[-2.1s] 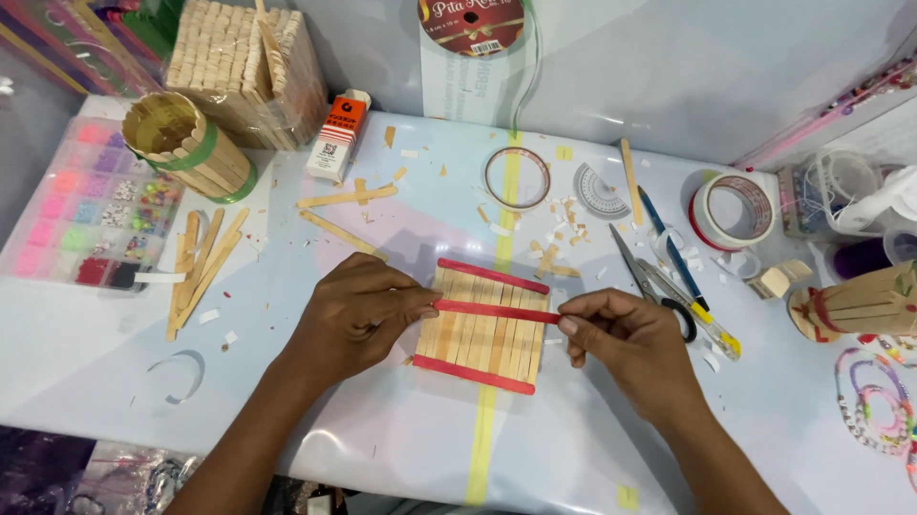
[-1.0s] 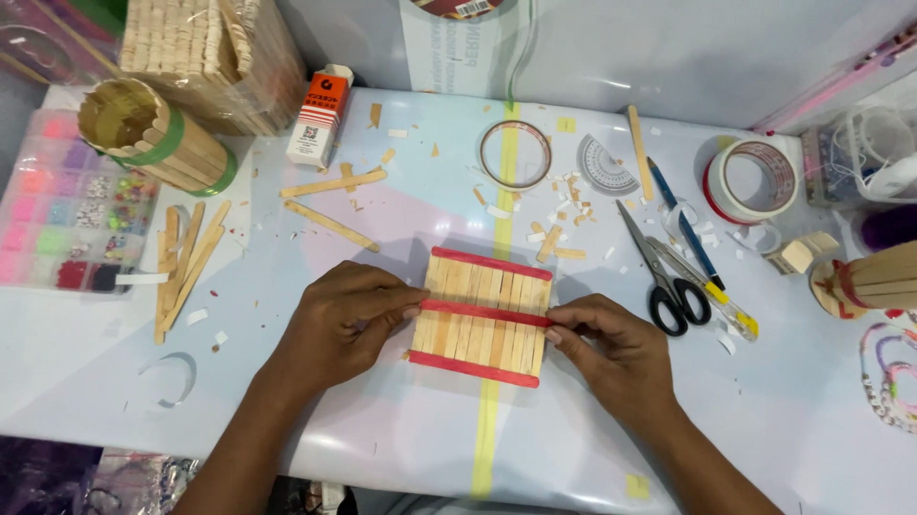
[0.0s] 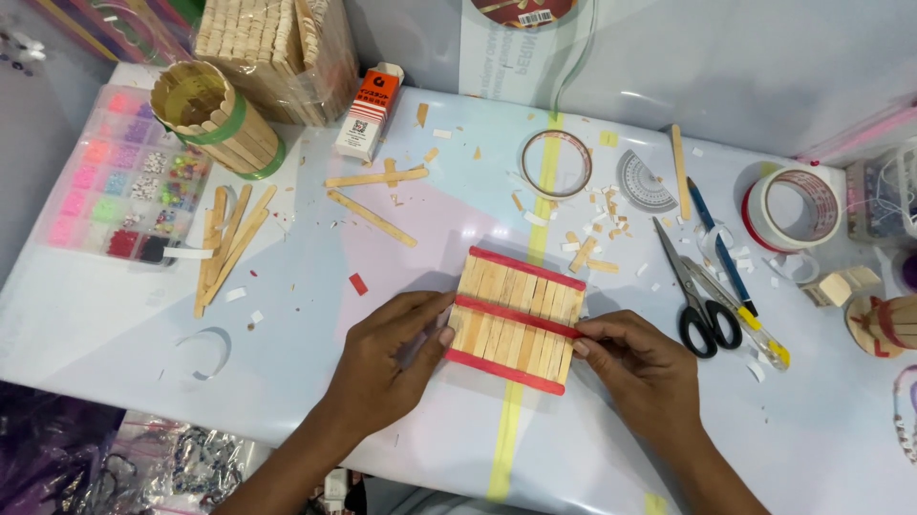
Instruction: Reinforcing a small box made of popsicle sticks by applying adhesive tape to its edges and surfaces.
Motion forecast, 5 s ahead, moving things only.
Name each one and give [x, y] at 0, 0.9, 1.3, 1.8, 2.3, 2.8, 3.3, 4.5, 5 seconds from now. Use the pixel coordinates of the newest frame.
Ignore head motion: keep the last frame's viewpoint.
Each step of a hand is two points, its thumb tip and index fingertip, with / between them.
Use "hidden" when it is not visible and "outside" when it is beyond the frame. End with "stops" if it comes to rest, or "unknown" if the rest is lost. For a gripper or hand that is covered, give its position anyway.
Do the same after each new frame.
popsicle stick box with red trim: [514, 320] [514, 320] [514, 320] [514, 320] [514, 320] [514, 320] [514, 320] [524, 325] [610, 260]
red popsicle stick: [517, 316] [515, 318] [518, 317] [518, 318] [520, 320] [520, 321] [521, 320] [525, 322] [600, 290]
left hand: [447, 336]/[455, 292] [457, 345]/[455, 297] [463, 345]/[458, 297] [454, 331]/[455, 300] [466, 306]/[465, 307] [465, 310]/[464, 304] [465, 310]/[462, 303] [478, 316]/[467, 311] [553, 286]/[513, 269]
right hand: [578, 351]/[578, 327] [574, 350]/[575, 329] [577, 350]/[575, 328] [576, 348]/[573, 326] [576, 347]/[573, 330] [577, 350]/[573, 329] [577, 350]/[574, 329] [573, 334]/[572, 336] [640, 302]/[690, 293]

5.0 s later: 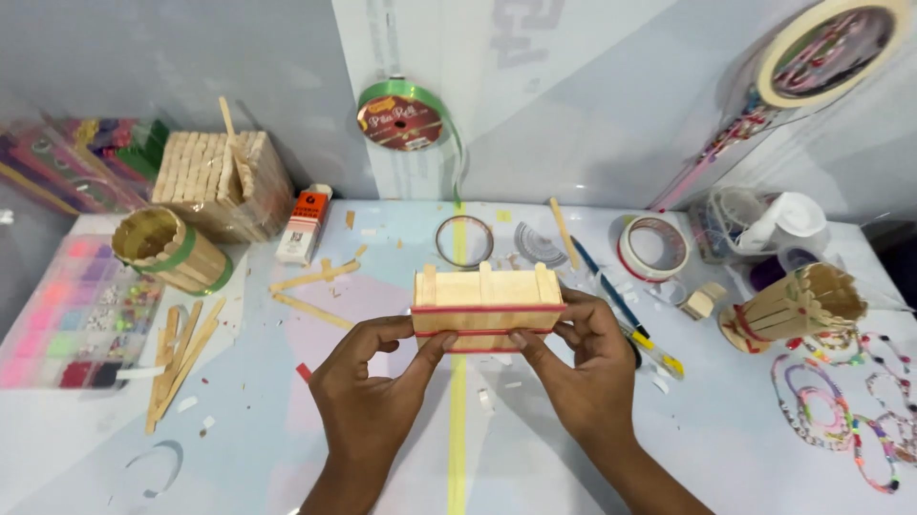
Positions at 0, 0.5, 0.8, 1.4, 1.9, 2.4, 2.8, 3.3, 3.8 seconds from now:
popsicle stick box with red trim: [486, 308] [520, 288] [518, 284] [497, 289] [500, 292] [498, 269] [478, 287] [489, 298] [499, 299]
red popsicle stick: [483, 332] [520, 305] [517, 296] [498, 302] [497, 304] hidden hidden hidden hidden
left hand: [445, 335]/[412, 327] [481, 313]/[442, 314] [497, 300]/[460, 254] [472, 302]/[437, 256] [456, 285]/[430, 241] [458, 303]/[478, 268] [432, 278]/[461, 282] [474, 308]/[478, 307] [491, 333]/[491, 319]
right hand: [518, 336]/[551, 322] [552, 306]/[582, 272] [534, 301]/[569, 264] [535, 308]/[544, 277] [527, 322]/[538, 289] [499, 326]/[538, 304] [495, 330]/[486, 347] [446, 387]/[479, 290] [459, 377]/[490, 291]

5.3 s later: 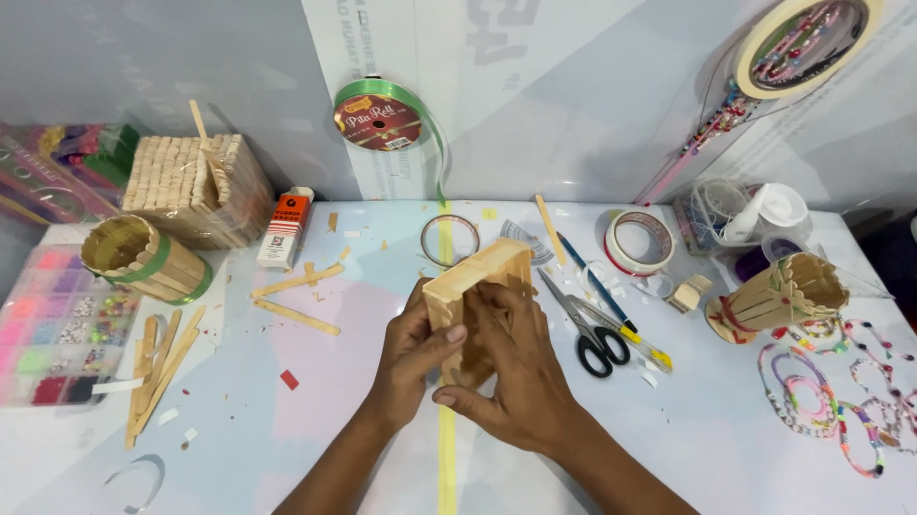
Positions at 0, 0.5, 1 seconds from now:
left hand: [460, 324]/[458, 334] [448, 319]/[467, 296] [436, 308]/[460, 288]

